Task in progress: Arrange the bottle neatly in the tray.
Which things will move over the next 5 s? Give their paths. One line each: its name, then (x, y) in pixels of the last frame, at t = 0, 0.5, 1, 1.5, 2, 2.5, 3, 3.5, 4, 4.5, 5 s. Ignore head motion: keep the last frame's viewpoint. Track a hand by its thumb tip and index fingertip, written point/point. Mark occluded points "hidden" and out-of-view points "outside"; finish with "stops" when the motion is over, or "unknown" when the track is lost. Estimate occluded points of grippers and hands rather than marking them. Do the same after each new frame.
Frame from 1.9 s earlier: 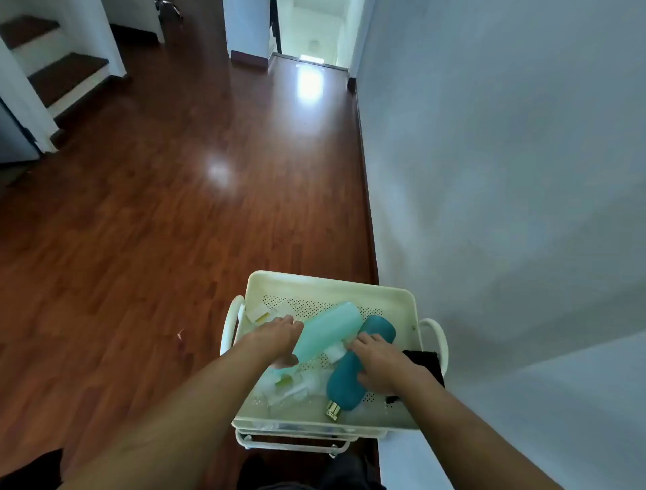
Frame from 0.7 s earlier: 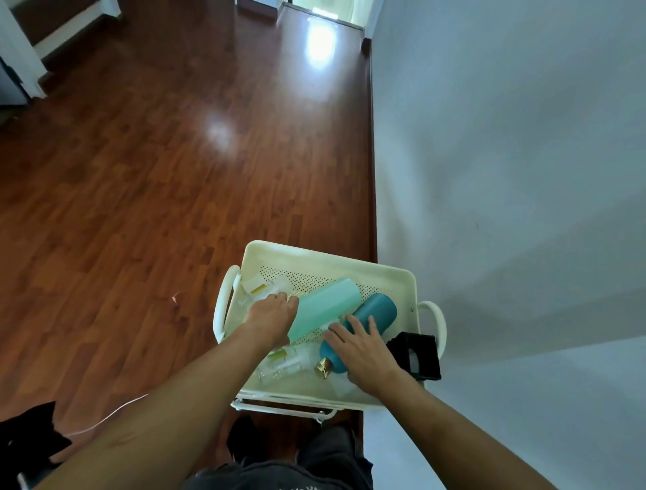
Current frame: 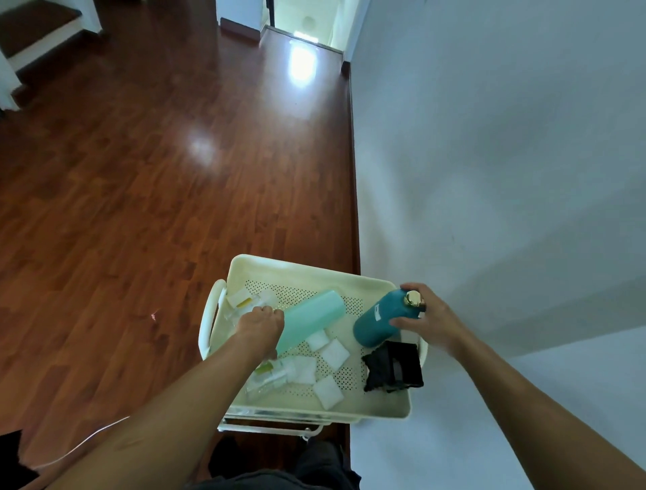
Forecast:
tall mint green bottle: (306, 319) (307, 319) (308, 316) (335, 298) (348, 300) (340, 304) (343, 295) stops
small clear jar with white lid: (275, 377) (275, 377) (275, 377) (275, 377) (275, 377) (275, 377) (275, 377) (275, 377) (275, 377) (272, 374) (276, 362)
small clear jar with white lid: (252, 302) (252, 302) (252, 302) (252, 302) (252, 302) (252, 302) (252, 302) (252, 302) (260, 303) (268, 303) (269, 299)
left hand: (275, 352)/(272, 315) (277, 352)/(273, 315) (282, 349)/(274, 309) (326, 307)/(326, 268) (361, 300)/(368, 265) (364, 306)/(371, 268) (337, 305)/(362, 244) (283, 269)/(296, 239) (262, 303)/(263, 284) (262, 314)/(262, 290) (266, 310)/(262, 284)
right hand: (392, 324)/(398, 289) (399, 326)/(395, 291) (397, 328)/(394, 291) (397, 331)/(394, 292) (398, 330)/(399, 290) (399, 328)/(404, 289) (401, 316)/(405, 282) (384, 250)/(379, 248) (306, 326)/(302, 323) (298, 380)/(285, 360) (286, 375)/(288, 349)

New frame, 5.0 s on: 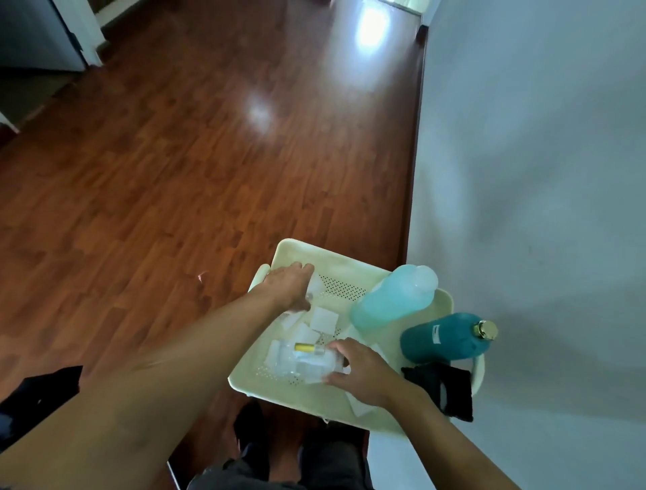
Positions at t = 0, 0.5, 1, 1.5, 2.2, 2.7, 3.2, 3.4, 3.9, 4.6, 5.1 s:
teal bottle with gold cap: (446, 338) (446, 338) (446, 338) (446, 338) (445, 340) (437, 336) (442, 303) (442, 303) (447, 301) (454, 304) (455, 301)
tall mint green bottle: (394, 297) (394, 297) (394, 297) (394, 297) (396, 307) (398, 308) (401, 308) (403, 308) (416, 297) (443, 293) (429, 280)
small clear jar with white lid: (312, 288) (313, 283) (309, 288) (301, 302) hidden hidden hidden hidden hidden hidden (288, 295)
left hand: (308, 302)/(307, 272) (313, 300)/(313, 261) (304, 306)/(313, 271) (319, 313)/(323, 271) (399, 313)/(446, 271) (395, 311)/(441, 278) (395, 312)/(441, 279) (392, 309)/(441, 280) (406, 297)/(454, 266) (429, 296)/(475, 259) (392, 286)/(414, 230)
right hand: (322, 377)/(326, 348) (317, 366)/(321, 333) (303, 372)/(319, 339) (342, 373)/(345, 352) (470, 334)/(478, 315) (454, 348)/(470, 315) (461, 308)/(477, 278) (459, 308)/(477, 275) (450, 307)/(482, 274) (452, 306)/(481, 277) (457, 320)/(489, 303)

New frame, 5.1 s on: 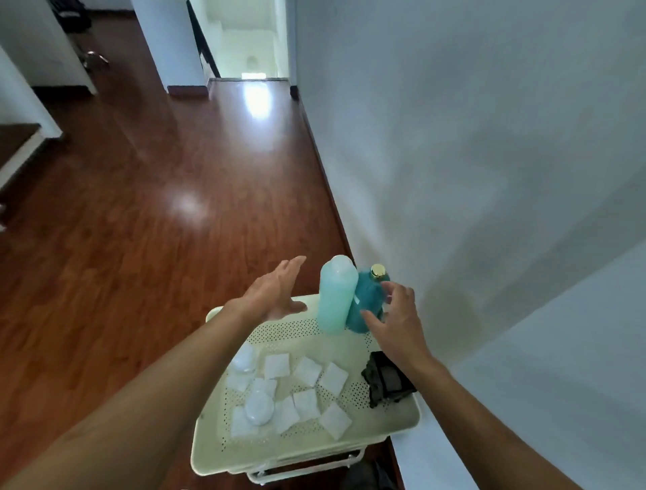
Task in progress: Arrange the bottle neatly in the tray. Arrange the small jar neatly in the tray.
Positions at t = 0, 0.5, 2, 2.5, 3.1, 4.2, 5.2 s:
small clear jar with white lid: (258, 407) (258, 407) (282, 324) (277, 327) (295, 320) (306, 310) (306, 310)
small clear jar with white lid: (243, 358) (243, 358) (257, 354) (256, 355) (253, 355) (273, 313) (283, 314)
left hand: (305, 310)/(302, 255) (227, 386)/(225, 349) (241, 369)/(238, 344) (241, 368)/(239, 344) (241, 369)/(239, 345) (275, 321)/(266, 300) (280, 351)/(281, 342)
right hand: (361, 311)/(380, 285) (254, 416)/(263, 378) (275, 336)/(271, 314) (280, 322)/(266, 313) (302, 316)/(289, 315) (320, 388)/(314, 386) (316, 392)/(321, 389)

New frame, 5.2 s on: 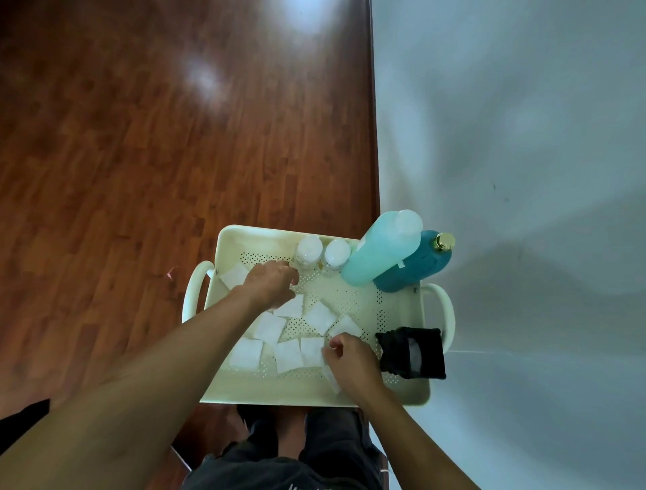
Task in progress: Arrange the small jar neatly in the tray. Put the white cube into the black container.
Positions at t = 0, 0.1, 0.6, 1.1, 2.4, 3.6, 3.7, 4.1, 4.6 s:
white square pad: (313, 352) (313, 352) (309, 353) (321, 335) (424, 358) (419, 362) (421, 364) (434, 374) hidden
white square pad: (291, 306) (291, 306) (291, 306) (289, 294) (382, 323) (400, 329) (400, 330) (416, 343) (435, 357)
left hand: (294, 290)/(296, 280) (292, 285)/(294, 281) (288, 285)/(290, 288) (284, 272)/(286, 278) (368, 319)/(366, 323) (386, 326)/(383, 328) (386, 325)/(384, 328) (399, 338)/(397, 344) (420, 354)/(422, 365)
right hand: (325, 344)/(330, 341) (323, 345)/(328, 343) (324, 343)/(324, 345) (335, 330)/(337, 335) (440, 355)/(445, 370) (439, 384)/(424, 374) (439, 380)/(423, 372) (470, 355)/(454, 347) (463, 355)/(448, 347)

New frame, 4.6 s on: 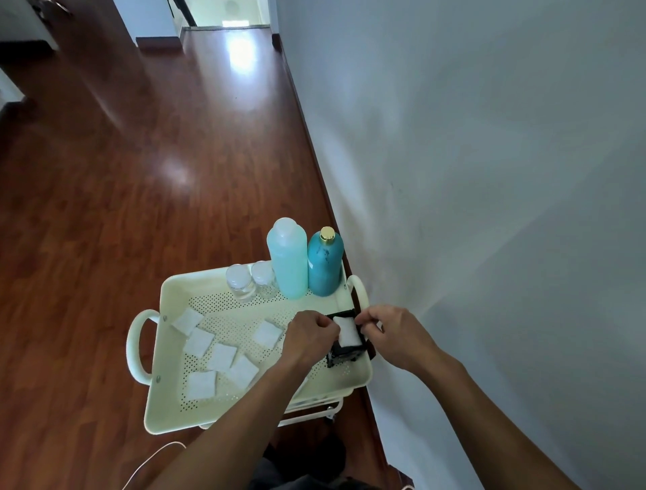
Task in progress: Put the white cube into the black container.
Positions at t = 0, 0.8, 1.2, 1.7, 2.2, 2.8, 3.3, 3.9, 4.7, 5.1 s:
white square pad: (347, 331) (335, 335) (336, 336) (338, 337) (338, 337) (338, 337) (338, 337) (338, 337) hidden hidden
white square pad: (291, 380) (291, 380) (291, 380) (291, 380) (287, 381) (269, 364) (290, 321) (349, 325) (341, 338) (342, 336)
white square pad: (242, 372) (242, 372) (242, 372) (242, 372) (246, 374) (248, 371) (261, 347) (302, 321) (302, 323) (316, 319)
left hand: (334, 332)/(337, 341) (298, 340)/(293, 352) (252, 355)/(252, 361) (234, 363)/(232, 361) (232, 364)/(233, 366) (238, 362)/(234, 367) (246, 341)/(245, 345) (288, 325)/(285, 321) (287, 327)/(285, 327) (301, 320)/(299, 321)
right hand: (365, 321)/(356, 319) (353, 341)/(341, 348) (354, 334)/(347, 339) (285, 356)/(288, 360) (294, 369)/(299, 360) (279, 353)/(280, 355) (301, 308)/(300, 312) (364, 317)/(366, 328) (352, 322)/(348, 330) (362, 353)/(350, 353)

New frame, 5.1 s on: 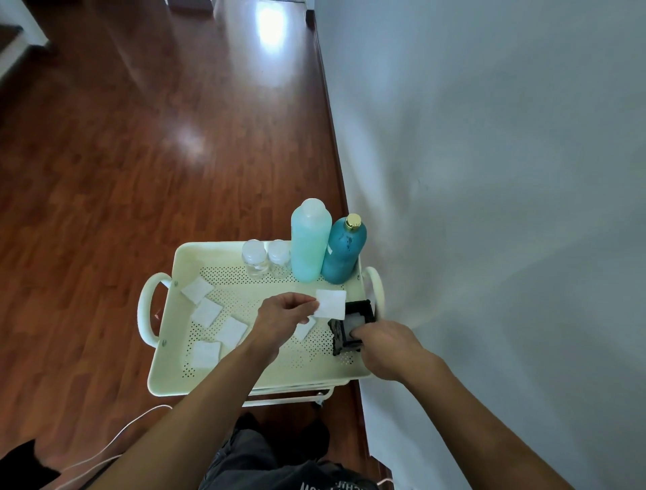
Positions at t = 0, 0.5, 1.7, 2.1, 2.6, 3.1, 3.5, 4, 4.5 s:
white square pad: (330, 304) (345, 318) (353, 324) (349, 323) stops
white square pad: (304, 328) (304, 328) (304, 328) (304, 328) (304, 328) (304, 328) (298, 330) (294, 327) (302, 303)
white square pad: (273, 311) (273, 311) (273, 311) (273, 311) (273, 311) (273, 311) (273, 312) (258, 299) (266, 294)
left hand: (317, 304)/(314, 304) (331, 316)/(329, 318) (333, 317)/(332, 320) (301, 319)/(301, 324) (246, 315)/(243, 315) (264, 309)/(262, 311) (260, 308)/(265, 311) (247, 297)/(251, 302) (256, 296)/(258, 301)
right hand: (372, 344)/(360, 343) (381, 316)/(364, 306) (367, 320)/(352, 316) (368, 334)/(355, 338) (316, 301)/(308, 303) (299, 320)/(301, 317) (306, 322)/(307, 306) (302, 311)/(301, 311) (308, 290)/(311, 299)

